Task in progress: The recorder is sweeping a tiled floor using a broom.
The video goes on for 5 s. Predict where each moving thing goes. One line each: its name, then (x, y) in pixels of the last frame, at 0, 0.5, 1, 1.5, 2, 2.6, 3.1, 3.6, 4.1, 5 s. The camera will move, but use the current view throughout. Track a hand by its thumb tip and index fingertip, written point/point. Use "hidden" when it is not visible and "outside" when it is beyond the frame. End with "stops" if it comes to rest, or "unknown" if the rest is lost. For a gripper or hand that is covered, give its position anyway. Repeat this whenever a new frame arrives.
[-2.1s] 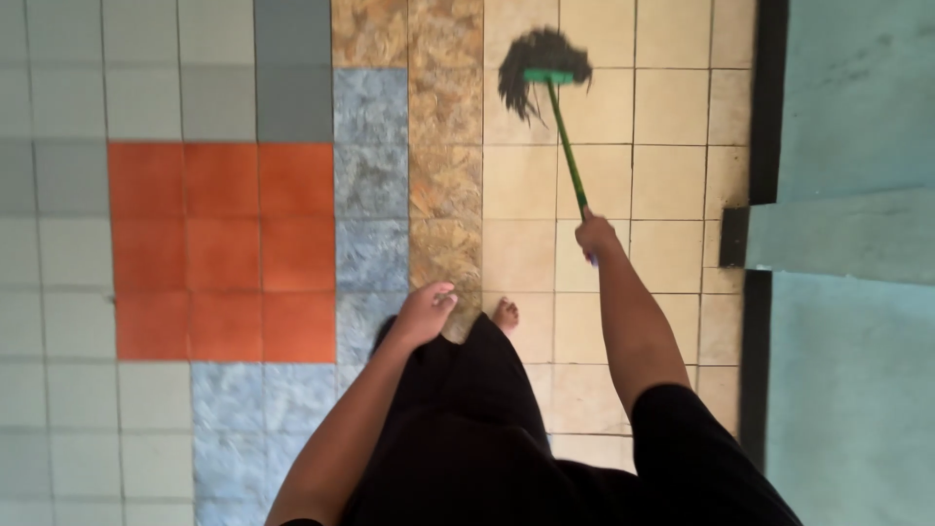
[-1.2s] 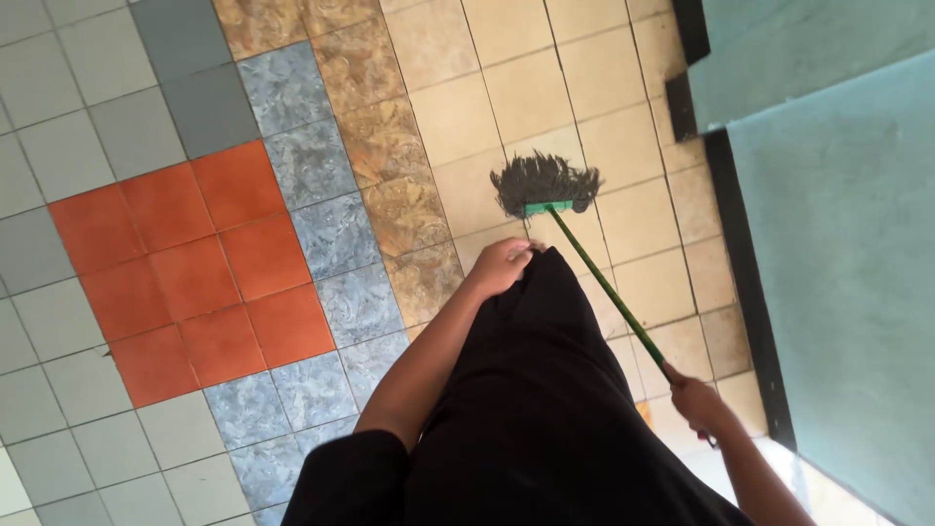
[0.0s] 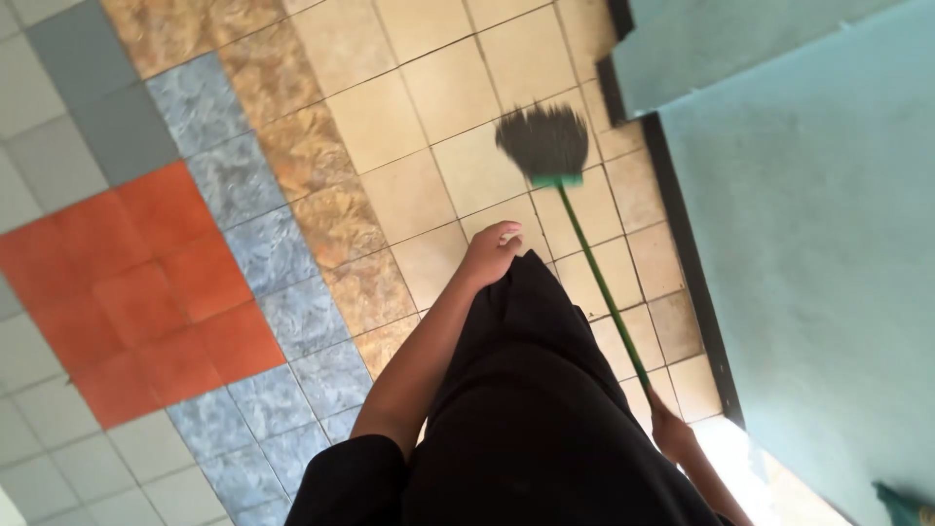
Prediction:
green-handled string mop: (590, 260) (585, 207) (522, 69) (619, 237) (649, 380) (688, 292) (765, 422) (626, 344) (442, 387) (599, 357)
left hand: (521, 237)/(520, 225) (504, 293)/(496, 285) (521, 317)/(511, 307) (576, 335)/(567, 320) (611, 408)/(603, 391) (732, 423)/(716, 403) (800, 421)/(784, 402) (656, 436)/(641, 420) (508, 451)/(501, 434) (681, 355)/(675, 344)
right hand: (652, 406)/(651, 381) (655, 301)/(647, 283) (570, 138)/(568, 115) (706, 355)/(698, 327) (710, 512)/(710, 481) (765, 398)/(751, 370) (860, 521)/(844, 490) (766, 405)/(729, 374) (541, 399)/(522, 374) (729, 401)/(726, 403)

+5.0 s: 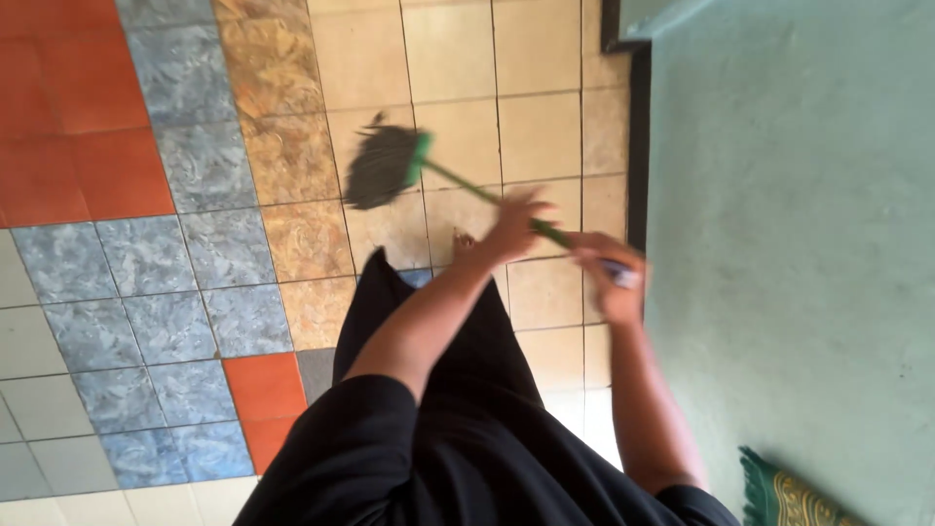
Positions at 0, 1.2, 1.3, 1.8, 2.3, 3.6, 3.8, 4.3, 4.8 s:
green-handled string mop: (470, 187) (102, 166) (133, 164) (294, 116) (104, 103) outside outside outside outside
left hand: (559, 224)/(559, 214) (214, 159)/(216, 168) (261, 161)/(265, 161) (408, 135)/(408, 125) (229, 115)/(230, 108) outside outside outside outside
right hand: (580, 251)/(575, 251) (166, 178)/(181, 189) (228, 172)/(232, 177) (358, 111)/(367, 131) (75, 62)/(88, 65) outside outside outside outside

